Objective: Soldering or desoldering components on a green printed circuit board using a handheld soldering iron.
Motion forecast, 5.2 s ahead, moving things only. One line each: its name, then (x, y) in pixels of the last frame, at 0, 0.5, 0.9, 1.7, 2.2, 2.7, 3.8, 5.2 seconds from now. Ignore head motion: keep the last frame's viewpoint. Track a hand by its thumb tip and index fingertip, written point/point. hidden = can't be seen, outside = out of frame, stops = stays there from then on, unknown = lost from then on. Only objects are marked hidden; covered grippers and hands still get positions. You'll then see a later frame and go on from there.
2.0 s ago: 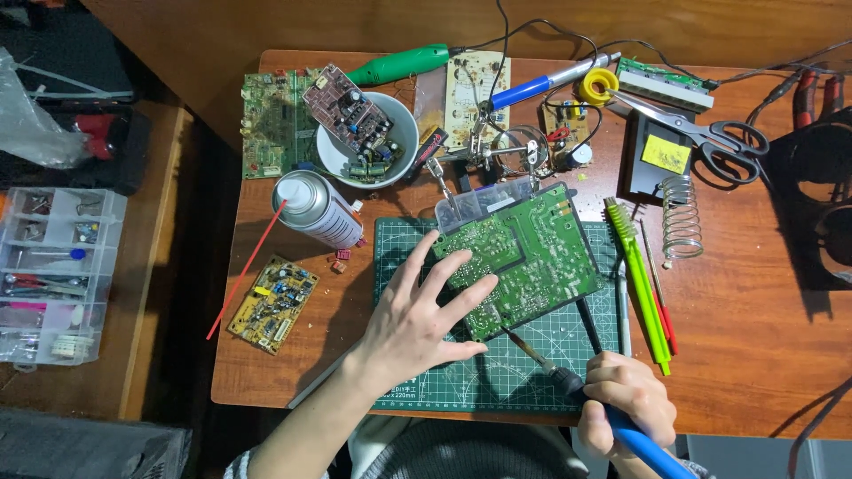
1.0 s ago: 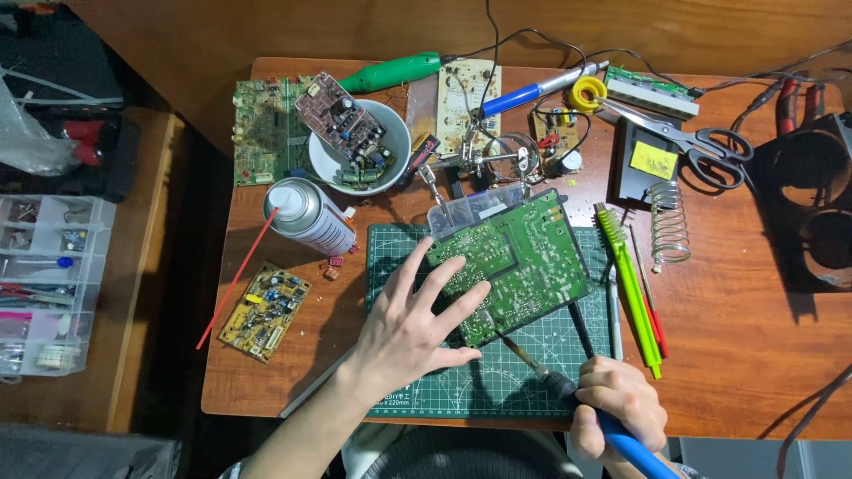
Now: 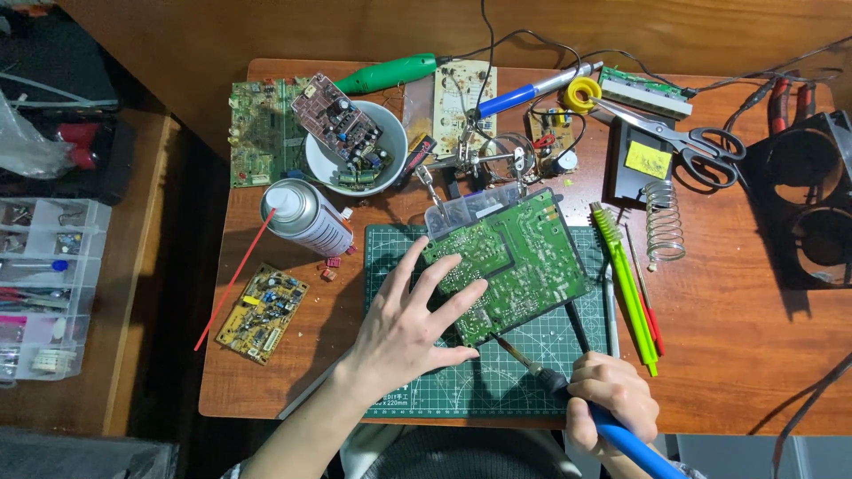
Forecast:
blue-handled soldering iron with black collar: (591, 411) (588, 411) (588, 413) (597, 412) (592, 421) (582, 420) (576, 413) (575, 423)
right hand: (574, 396)/(570, 394) (572, 397)/(567, 396) (573, 400)/(569, 397) (590, 410)/(587, 396) (582, 413)/(578, 407) (570, 410)/(566, 408) (562, 404)/(557, 396) (564, 413)/(559, 410)

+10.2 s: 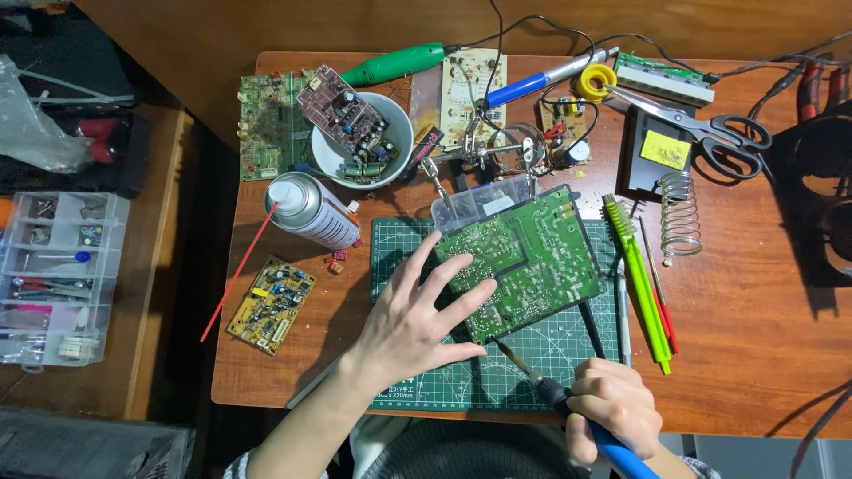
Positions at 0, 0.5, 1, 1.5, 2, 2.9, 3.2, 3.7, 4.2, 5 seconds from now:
blue-handled soldering iron with black collar: (586, 420) (582, 418) (582, 422) (591, 421) (590, 417) (598, 416) (592, 416) (628, 422) (692, 388) (657, 366)
right hand: (577, 413)/(570, 407) (570, 403)/(566, 404) (572, 417)/(567, 410) (580, 410)/(576, 408) (579, 404)/(574, 405) (585, 401)/(581, 401) (580, 404)/(575, 401) (613, 413)/(609, 403) (698, 391)/(651, 353) (616, 362)/(626, 331)

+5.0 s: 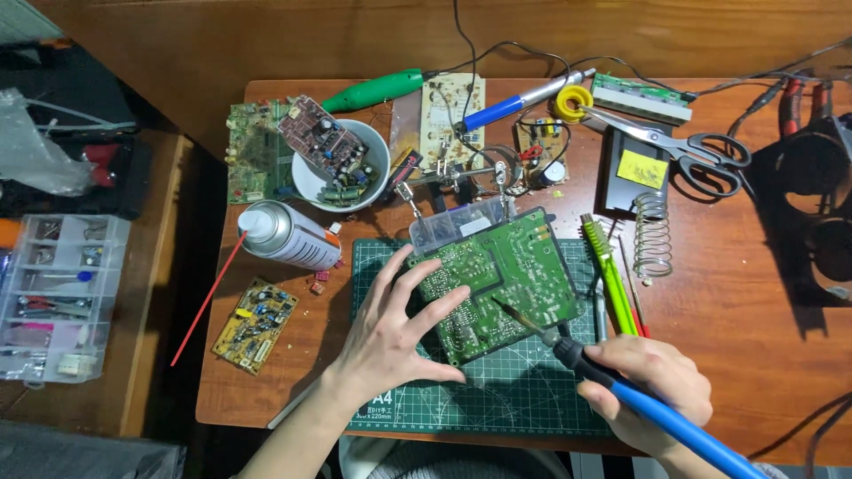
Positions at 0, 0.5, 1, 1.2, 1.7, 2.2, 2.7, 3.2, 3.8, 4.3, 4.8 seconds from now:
blue-handled soldering iron with black collar: (624, 391) (594, 409) (573, 407) (589, 397) (620, 429) (616, 423) (579, 417) (562, 416) (557, 417) stops
right hand: (583, 387)/(595, 355) (568, 400)/(571, 386) (547, 415)/(559, 388) (567, 406)/(571, 375) (590, 405)/(594, 417) (586, 396)/(582, 408) (558, 408)/(553, 394) (540, 408)/(537, 399) (532, 406)/(528, 397) (538, 409)/(534, 397) (539, 413)/(536, 402)

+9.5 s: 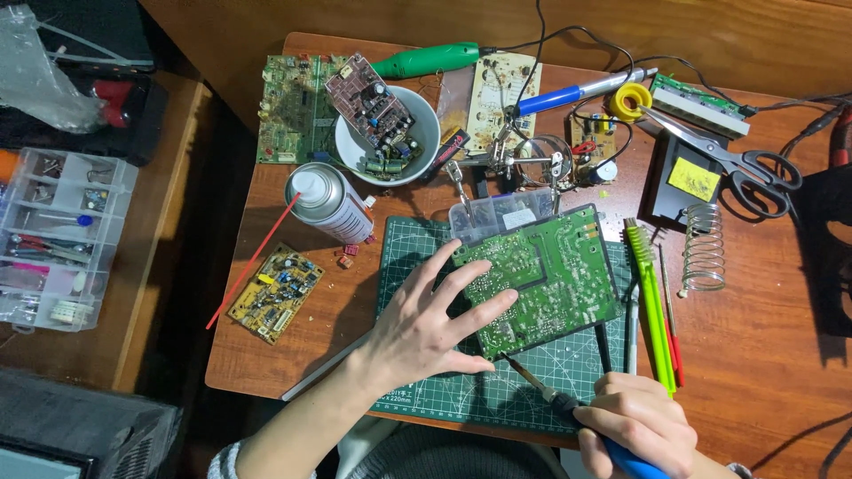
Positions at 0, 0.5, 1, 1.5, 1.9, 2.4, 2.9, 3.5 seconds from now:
blue-handled soldering iron with black collar: (595, 431) (594, 430) (594, 432) (594, 434) (594, 434) (593, 429) (615, 432) (683, 442)
right hand: (578, 419)/(572, 414) (576, 418)/(572, 412) (577, 419)/(571, 414) (577, 421)/(571, 417) (578, 420)/(571, 416) (575, 419)/(572, 410) (601, 421)/(594, 413) (661, 406)/(653, 425)

